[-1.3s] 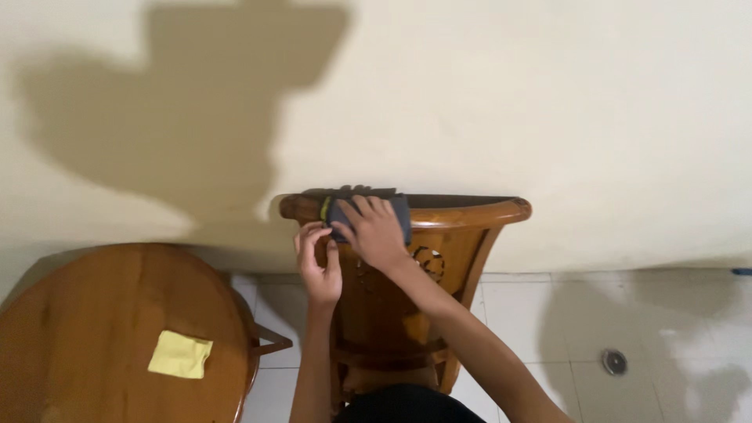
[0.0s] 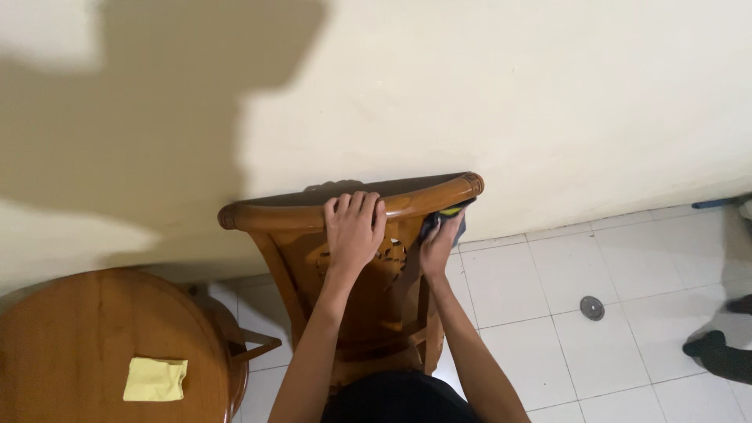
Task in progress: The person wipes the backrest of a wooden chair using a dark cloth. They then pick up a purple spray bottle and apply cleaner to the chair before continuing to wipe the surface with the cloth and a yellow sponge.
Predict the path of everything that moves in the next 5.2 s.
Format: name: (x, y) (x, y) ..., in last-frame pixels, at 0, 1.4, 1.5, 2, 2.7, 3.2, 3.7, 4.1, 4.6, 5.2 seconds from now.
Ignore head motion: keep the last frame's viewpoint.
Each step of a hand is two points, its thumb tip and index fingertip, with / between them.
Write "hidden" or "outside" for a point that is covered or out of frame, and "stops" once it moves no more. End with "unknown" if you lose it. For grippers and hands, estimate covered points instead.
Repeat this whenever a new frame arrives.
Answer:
dark gray cloth with yellow trim: (444, 221) (443, 225) (445, 218) (428, 300) (434, 283) (431, 301) (448, 230) (433, 292) (435, 253) (421, 255)
left hand: (379, 202)/(375, 200) (400, 225)/(374, 199) (401, 222)/(374, 198) (402, 222)/(373, 199) (401, 226)/(373, 202) (404, 228)/(375, 204) (402, 231)/(374, 206) (397, 231)/(383, 209) (368, 289)/(357, 262) (364, 298)/(352, 271)
right hand: (438, 222)/(455, 201) (441, 228)/(453, 209) (444, 220)/(459, 203) (426, 306)/(440, 288) (423, 289)/(449, 268) (424, 297)/(438, 280) (456, 219)/(456, 208) (435, 292)/(448, 271) (435, 260)/(442, 237) (427, 251)/(439, 233)

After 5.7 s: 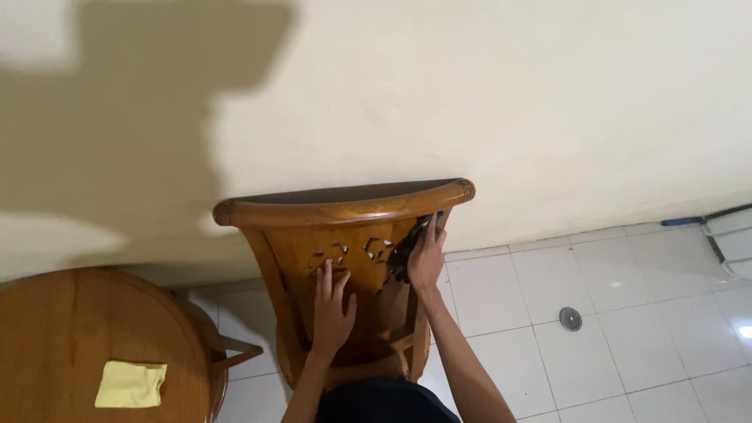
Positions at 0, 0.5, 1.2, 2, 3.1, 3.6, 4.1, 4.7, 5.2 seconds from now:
dark gray cloth with yellow trim: (412, 244) (410, 259) (399, 301) (453, 257) (347, 255) (408, 243) (389, 311) (311, 311) (280, 258)
left hand: (353, 295)/(348, 274) (351, 299)/(346, 270) (389, 287)/(392, 285) (364, 289)/(352, 272) (328, 281)/(321, 267) (344, 289)/(342, 278) (369, 306)/(370, 287) (312, 311)/(310, 299) (312, 248)/(298, 242)
right hand: (422, 235)/(438, 211) (416, 255)/(428, 234) (436, 274)/(420, 279) (449, 254)/(450, 245) (327, 273)/(322, 243) (408, 254)/(410, 221) (403, 305)/(387, 300) (415, 324)/(413, 316) (407, 328)/(406, 321)

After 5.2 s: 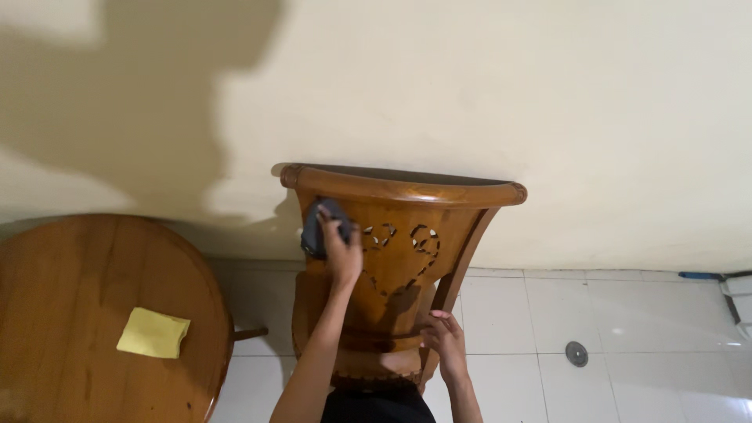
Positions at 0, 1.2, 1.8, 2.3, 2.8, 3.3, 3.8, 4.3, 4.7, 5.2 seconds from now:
dark gray cloth with yellow trim: (325, 228) (343, 241) (344, 256) (345, 229) (349, 231) (373, 236) (400, 232) (429, 231) (450, 232) (424, 283)
left hand: (358, 225)/(345, 216) (365, 243)/(346, 221) (363, 257)/(345, 239) (368, 233)/(347, 210) (372, 233)/(346, 209) (398, 242)/(377, 216) (399, 252)/(398, 221) (389, 240)/(377, 212) (394, 247)/(377, 213) (387, 245)/(377, 215)
right hand: (434, 320)/(433, 314) (406, 324)/(404, 316) (403, 318)/(397, 309) (374, 278)/(371, 264) (379, 289)/(380, 281) (401, 290)/(401, 281) (403, 246)/(401, 224) (406, 233)/(427, 212) (433, 226)/(462, 209) (410, 284)/(429, 268)

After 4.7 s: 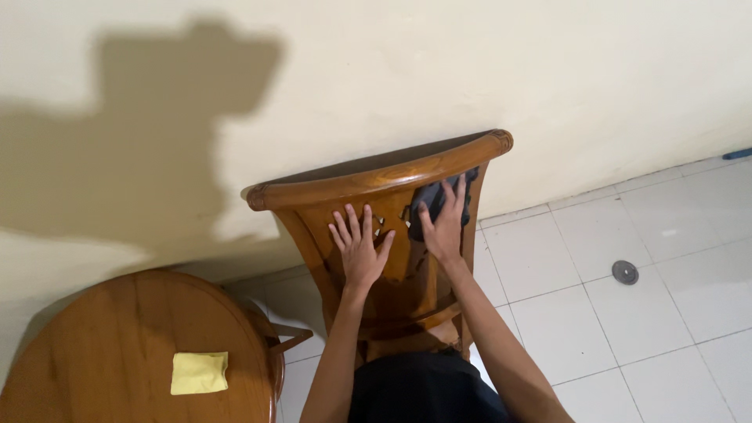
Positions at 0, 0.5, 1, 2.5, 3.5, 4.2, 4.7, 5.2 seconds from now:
dark gray cloth with yellow trim: (441, 204) (434, 259) (444, 205) (405, 219) (390, 245) (344, 233) (405, 283) (347, 237)
left hand: (392, 235)/(366, 206) (385, 234)/(366, 208) (384, 237)/(366, 209) (366, 283)/(353, 261) (353, 296)/(338, 272) (336, 300)/(323, 280) (341, 306)/(323, 276) (340, 312)/(325, 275)
right hand: (421, 203)/(446, 178) (421, 265)/(436, 243) (427, 206)/(448, 181) (383, 233)/(393, 208) (372, 265)/(368, 244) (330, 254)/(316, 234) (395, 306)/(383, 289) (335, 259)/(323, 238)

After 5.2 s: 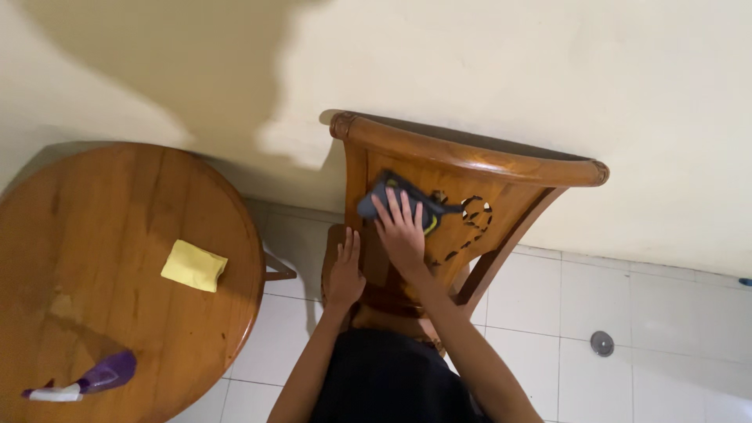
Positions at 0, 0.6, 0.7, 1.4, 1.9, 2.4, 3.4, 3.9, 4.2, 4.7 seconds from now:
dark gray cloth with yellow trim: (399, 204) (429, 232) (437, 210) (471, 214) (508, 214) (455, 268) (407, 194) (491, 215) (508, 216) (469, 251)
left hand: (354, 270)/(356, 230) (355, 271)/(354, 232) (354, 272)/(352, 233) (361, 273)/(354, 230) (363, 273)/(353, 231) (363, 273)/(351, 233) (388, 230)/(379, 203) (465, 243)/(477, 214) (441, 235)/(452, 205) (410, 255)/(413, 230)
right hand: (377, 220)/(377, 195) (398, 249)/(400, 224) (406, 228)/(411, 202) (443, 210)/(475, 195) (497, 207)/(533, 196) (434, 268)/(464, 256) (377, 206)/(377, 175) (460, 221)/(507, 198) (489, 206)/(538, 193) (447, 248)/(486, 238)

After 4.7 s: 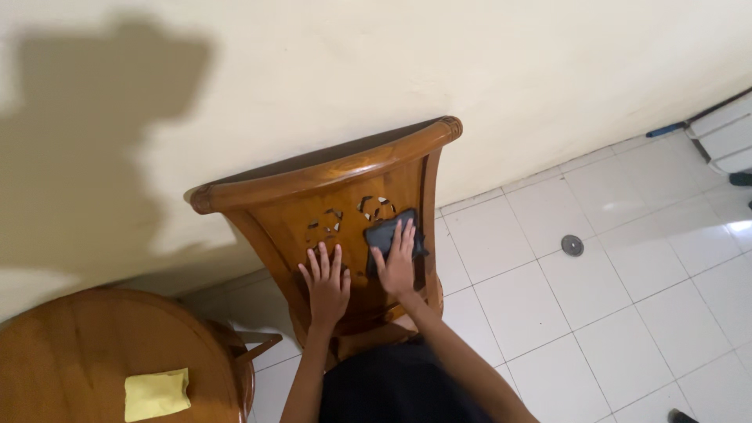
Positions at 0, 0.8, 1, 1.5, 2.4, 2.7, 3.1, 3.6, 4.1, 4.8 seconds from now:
dark gray cloth with yellow trim: (394, 240) (396, 234) (387, 268) (403, 194) (397, 191) (391, 246) (400, 236) (385, 245) (404, 193) (397, 194)
right hand: (374, 248)/(401, 221) (376, 243)/(404, 217) (366, 282)/(389, 251) (379, 199)/(411, 171) (370, 198)/(405, 169) (370, 260)/(395, 230) (378, 242)/(407, 215) (364, 263)/(389, 229) (386, 201)/(406, 174) (381, 191)/(409, 168)

